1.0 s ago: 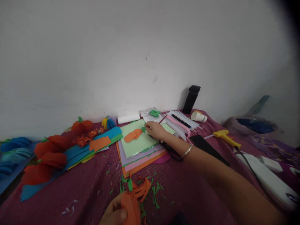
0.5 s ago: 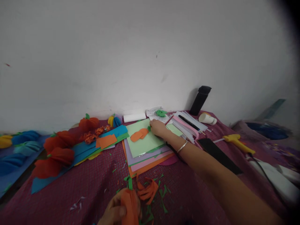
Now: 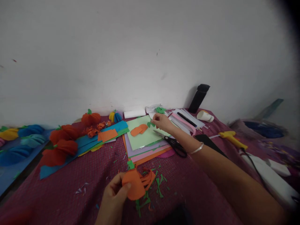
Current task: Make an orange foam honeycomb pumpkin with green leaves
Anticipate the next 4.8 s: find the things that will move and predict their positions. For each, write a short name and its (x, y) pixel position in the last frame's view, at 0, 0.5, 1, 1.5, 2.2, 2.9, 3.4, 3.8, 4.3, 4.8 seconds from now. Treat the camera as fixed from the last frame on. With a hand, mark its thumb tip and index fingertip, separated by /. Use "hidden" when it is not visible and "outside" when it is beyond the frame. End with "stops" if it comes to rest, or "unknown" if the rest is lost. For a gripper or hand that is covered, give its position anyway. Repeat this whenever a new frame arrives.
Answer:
orange foam honeycomb pumpkin: (133, 185) (140, 191) (146, 193) (143, 191) (147, 199) hidden hidden (145, 198) (144, 200) (145, 203)
green foam leaf: (153, 122) (160, 163) (161, 167) (161, 168) (156, 179) (175, 177) stops
yellow hot glue gun: (230, 137) (230, 137) (230, 137) (230, 137) (230, 137) (230, 137) (229, 136) (219, 152) (187, 198) (182, 194)
left hand: (133, 181)/(131, 181) (142, 186)/(138, 182) (144, 189)/(141, 178) (144, 189)/(142, 187) (151, 198)/(142, 173) unknown
right hand: (151, 121)/(152, 122) (159, 169)/(160, 166) (159, 173)/(160, 173) (162, 173)/(163, 168) (155, 184)/(156, 185) (178, 168)/(177, 165) (227, 139)/(229, 135) unknown

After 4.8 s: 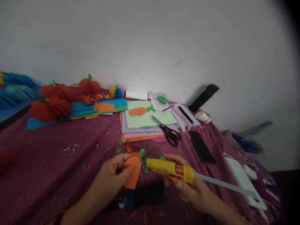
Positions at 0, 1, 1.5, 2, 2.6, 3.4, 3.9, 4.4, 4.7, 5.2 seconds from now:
green foam leaf: (162, 159) (162, 159) (162, 159) (162, 159) (162, 161) (149, 158) (147, 158) stops
yellow hot glue gun: (171, 170) (204, 141) (212, 140) (220, 140) stops
left hand: (134, 168)/(139, 160) (130, 165)/(132, 158) unknown
right hand: (173, 181)/(164, 157) (198, 147)/(198, 131) unknown

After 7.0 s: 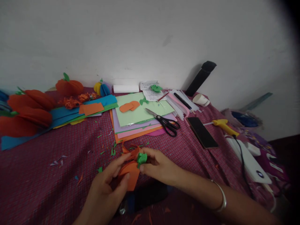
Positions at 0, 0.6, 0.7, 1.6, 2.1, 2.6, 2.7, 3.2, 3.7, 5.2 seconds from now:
orange foam honeycomb pumpkin: (130, 175) (131, 176) (131, 176) (130, 176) (130, 175) (130, 176) (130, 176) (127, 172) (127, 172) (143, 160)
green foam leaf: (142, 158) (143, 158) (143, 157) (143, 155) (143, 156) (143, 155) (143, 155) (140, 150) (120, 148) (146, 138)
left hand: (127, 172)/(132, 155) (128, 173)/(135, 157) (128, 173)/(134, 157) (129, 172)/(132, 156) (129, 173)/(133, 156) (128, 173)/(132, 157) (128, 174)/(133, 157) (125, 164)/(128, 153) (124, 167)/(126, 163) unknown
right hand: (137, 170)/(137, 163) (136, 169)/(136, 165) (137, 168)/(138, 162) (138, 162)/(144, 160) (137, 171)/(139, 164) (136, 169)/(137, 166) (136, 168)/(136, 167) (141, 161)/(139, 165) (137, 173)/(138, 172) (150, 168)/(145, 158)

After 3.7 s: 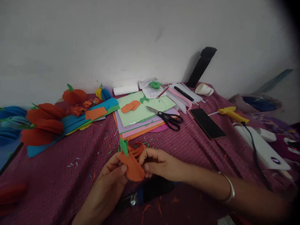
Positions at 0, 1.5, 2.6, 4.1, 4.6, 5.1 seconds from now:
orange foam honeycomb pumpkin: (132, 167) (146, 156) (145, 155) (145, 156) (145, 160) (146, 162)
green foam leaf: (124, 146) (146, 135) (138, 135) (133, 144) hidden hidden
right hand: (141, 168)/(143, 167) (153, 162)/(148, 154) (151, 158)/(147, 154) (149, 166)/(135, 153) (148, 179)/(137, 156) (146, 181)/(136, 156)

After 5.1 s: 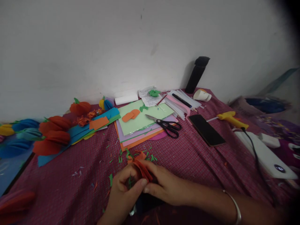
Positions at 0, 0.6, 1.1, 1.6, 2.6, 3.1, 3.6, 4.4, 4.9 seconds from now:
orange foam honeycomb pumpkin: (144, 171) (142, 168) (142, 168) (145, 164) (142, 167) (140, 162) (135, 170) (142, 175) (142, 171)
green foam leaf: hidden (131, 152) (143, 150) (142, 143) (133, 151) (138, 144) (139, 174) (157, 174) hidden
left hand: (144, 177)/(137, 187) (140, 173)/(142, 181) (132, 177)/(131, 181) (135, 173)/(135, 175) (141, 171)/(137, 182) (134, 166)/(132, 165) (141, 169)/(135, 163) (142, 169)/(140, 171) (143, 171)/(138, 166)
right hand: (143, 190)/(134, 165) (145, 183)/(136, 164) (145, 170)/(140, 166) (145, 166)/(140, 164) (146, 166)/(141, 167) (150, 159)/(144, 158) (151, 163)/(143, 165) (155, 156)/(146, 147) (149, 172)/(138, 154)

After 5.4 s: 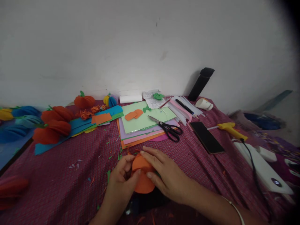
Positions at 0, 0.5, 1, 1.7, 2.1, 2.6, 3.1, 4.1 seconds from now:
orange foam honeycomb pumpkin: (143, 173) (142, 172) (143, 173) (144, 175) (143, 169) (145, 175) (147, 174) (151, 174)
left hand: (144, 170)/(139, 161) (142, 167)/(138, 157) (142, 170)/(139, 156) (143, 171)/(144, 157) (133, 158)/(139, 157) (142, 175)/(141, 152) (143, 174)/(141, 185) (150, 181)/(145, 185)
right hand: (150, 173)/(139, 153) (150, 173)/(139, 155) (151, 169)/(144, 164) (153, 164)/(151, 167) (148, 180)/(146, 182) (150, 171)/(146, 161) (150, 169)/(152, 169) (153, 179)/(153, 176)

